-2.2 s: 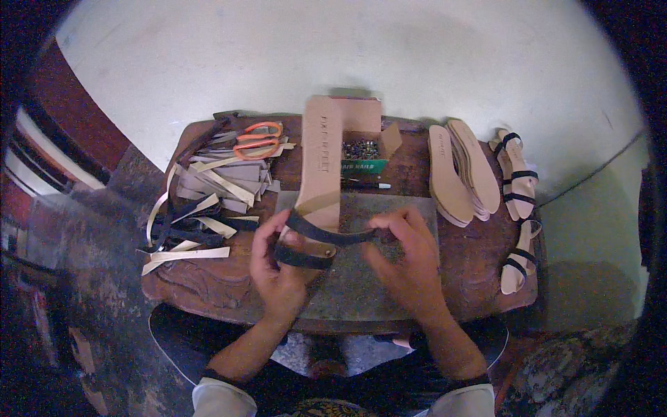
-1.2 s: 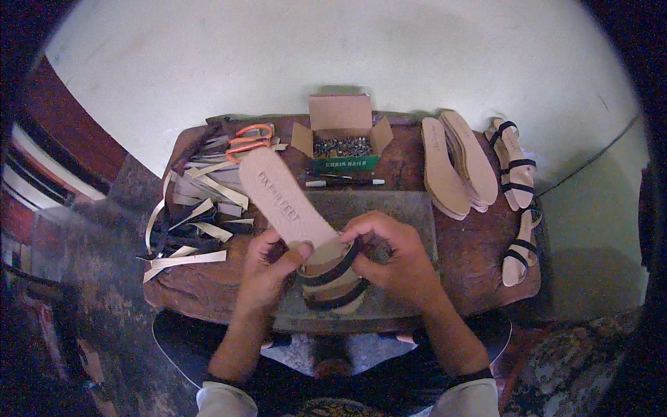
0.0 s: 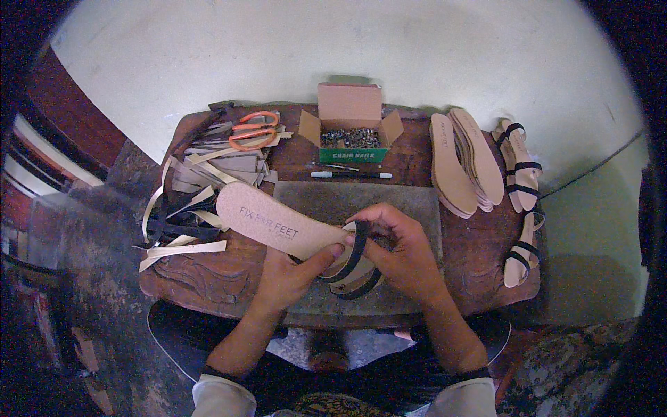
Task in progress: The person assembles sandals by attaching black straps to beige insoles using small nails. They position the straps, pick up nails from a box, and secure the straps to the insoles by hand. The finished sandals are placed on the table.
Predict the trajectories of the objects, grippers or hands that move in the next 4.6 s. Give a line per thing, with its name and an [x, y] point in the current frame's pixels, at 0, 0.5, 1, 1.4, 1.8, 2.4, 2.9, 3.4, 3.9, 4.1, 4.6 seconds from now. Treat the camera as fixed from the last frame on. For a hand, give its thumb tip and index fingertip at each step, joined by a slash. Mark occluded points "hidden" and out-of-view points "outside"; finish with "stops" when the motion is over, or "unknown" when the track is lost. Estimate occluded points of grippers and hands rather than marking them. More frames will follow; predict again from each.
beige sandal insole with black straps: [301, 236] [300, 233] [296, 230] [288, 224] [290, 222] [291, 222] stops
left hand: [337, 249]/[330, 230] [330, 243]/[327, 229] [327, 238]/[321, 226] [310, 224]/[305, 215] [312, 222]/[306, 212] [314, 222]/[308, 211] stops
right hand: [352, 242]/[354, 224] [363, 242]/[356, 222] [358, 246]/[352, 225] [376, 188]/[375, 176] [359, 138]/[360, 132] [361, 140]/[360, 135] [359, 139]/[362, 135] [365, 128]/[365, 125] [371, 135]/[367, 135] [364, 132]/[363, 132] [364, 129]/[364, 126]

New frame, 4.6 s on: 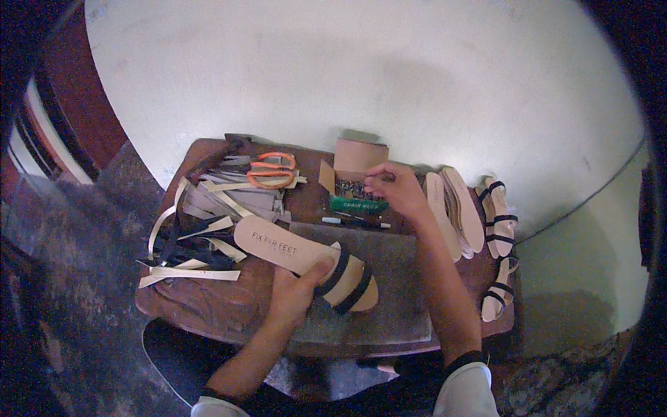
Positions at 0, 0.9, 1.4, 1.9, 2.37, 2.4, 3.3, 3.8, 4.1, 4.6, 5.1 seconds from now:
beige sandal insole with black straps: [306, 260] [318, 269] [317, 267] [316, 267] [317, 267] [317, 267] [315, 271] stops
small metal nail: [366, 188] [373, 279] [375, 269] hidden hidden hidden [355, 277] stops
left hand: [327, 263]/[321, 251] [349, 280]/[341, 268] [346, 278]/[341, 265] [346, 277]/[340, 266] [348, 279]/[342, 266] [347, 279]/[342, 266] [349, 282]/[345, 272] [348, 284]/[341, 273] [347, 283]/[340, 273] [350, 283]/[345, 273] [346, 285]/[340, 277]
right hand: [369, 182]/[368, 179] [371, 289]/[377, 278] [378, 274]/[381, 267] [370, 284]/[371, 274] [360, 283]/[363, 275] [359, 283]/[363, 273] [363, 282]/[359, 272] [363, 288]/[361, 277] [361, 288]/[361, 276] [362, 283]/[360, 273] [360, 282]/[359, 278]

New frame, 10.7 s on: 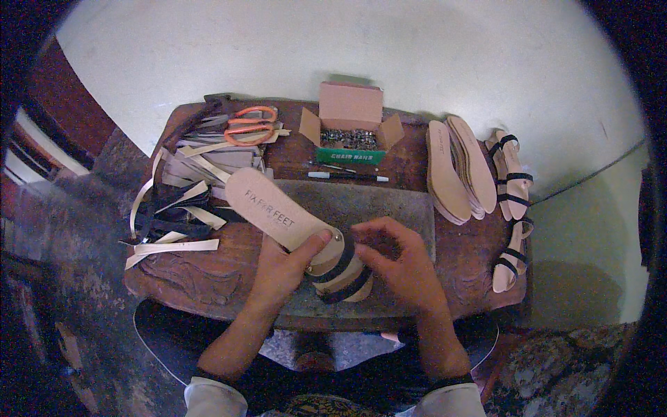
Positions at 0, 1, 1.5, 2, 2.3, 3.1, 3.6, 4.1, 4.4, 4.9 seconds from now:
beige sandal insole with black straps: [299, 230] [315, 235] [329, 241] [326, 239] [332, 233] [336, 258] [334, 263] stops
black and cream strap: [177, 246] [177, 246] [177, 246] [177, 246] [177, 246] [177, 246] [177, 246] [178, 254] [202, 257] [285, 227]
small metal nail: [338, 238] hidden hidden [356, 233] [358, 221] hidden hidden hidden hidden hidden
left hand: [324, 234]/[320, 226] [331, 238]/[332, 229] [311, 221]/[315, 219] [298, 218]/[305, 214] [297, 216]/[303, 209] [284, 255]/[275, 249] [210, 254]/[214, 250] [182, 259]/[188, 269] [203, 253]/[216, 259] [289, 225]/[295, 231]
right hand: [359, 252]/[358, 232] [354, 246]/[358, 242] [367, 247]/[369, 234] [379, 256]/[377, 225] [392, 246]/[387, 227] [398, 239]/[398, 226] [267, 251]/[263, 231] [204, 257]/[203, 246] [228, 274]/[234, 263] [311, 234]/[320, 232]

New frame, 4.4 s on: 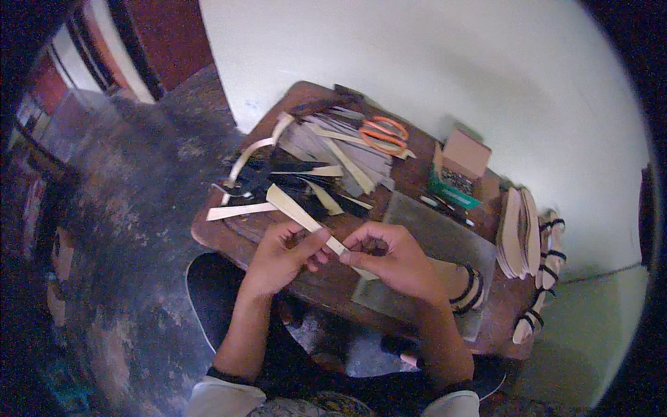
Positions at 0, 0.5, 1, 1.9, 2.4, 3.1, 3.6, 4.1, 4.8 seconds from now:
beige sandal insole with black straps: [448, 281] [448, 281] [448, 281] [448, 281] [448, 281] [429, 278] [434, 270] [433, 271] [435, 265]
black and cream strap: [322, 235] [413, 235] [439, 268] [442, 240] [432, 315] [452, 193] [441, 199] [427, 194] [422, 193]
left hand: [326, 232]/[330, 240] [418, 235]/[415, 241] [449, 254]/[441, 265] [441, 214]/[443, 228] [455, 274]/[448, 286] [400, 265]/[394, 248] [408, 261]/[403, 253] [409, 260]/[406, 255] [404, 257]/[400, 252]
right hand: [345, 258]/[350, 250] [433, 248]/[433, 248] [463, 249]/[467, 221] [456, 298]/[459, 291] [455, 284]/[458, 266] [443, 243]/[442, 232] [433, 249]/[426, 234] [424, 248]/[424, 236] [471, 195]/[473, 192]

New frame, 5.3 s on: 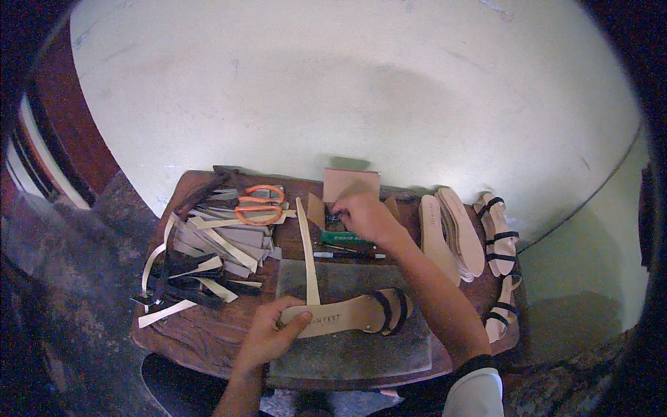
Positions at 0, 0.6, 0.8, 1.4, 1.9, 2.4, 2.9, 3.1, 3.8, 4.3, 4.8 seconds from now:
beige sandal insole with black straps: [347, 315] [344, 317] [353, 319] [361, 317] [354, 318] stops
black and cream strap: [308, 252] [308, 252] [315, 253] [328, 253] [328, 253] [326, 252] [328, 253] [327, 252] [329, 251] [347, 248] [328, 252]
small metal nail: hidden hidden [373, 227] [342, 332] [343, 308] [341, 307] [333, 320] [335, 317] [334, 320] stops
left hand: [309, 317]/[306, 312] [309, 317]/[307, 312] [317, 321]/[315, 316] [332, 329]/[328, 319] [333, 327]/[330, 316] [332, 325]/[329, 317] [330, 325]/[328, 315] [331, 324]/[327, 316] [329, 324]/[325, 314] [325, 322]/[325, 313] [322, 322]/[323, 310]
right hand: [344, 218]/[339, 211] [345, 219]/[346, 211] [379, 230]/[381, 226] [356, 341]/[353, 332] [348, 316]/[349, 309] [346, 313]/[346, 307] [344, 323]/[342, 316] [345, 321]/[344, 313] [340, 324]/[341, 298] stops

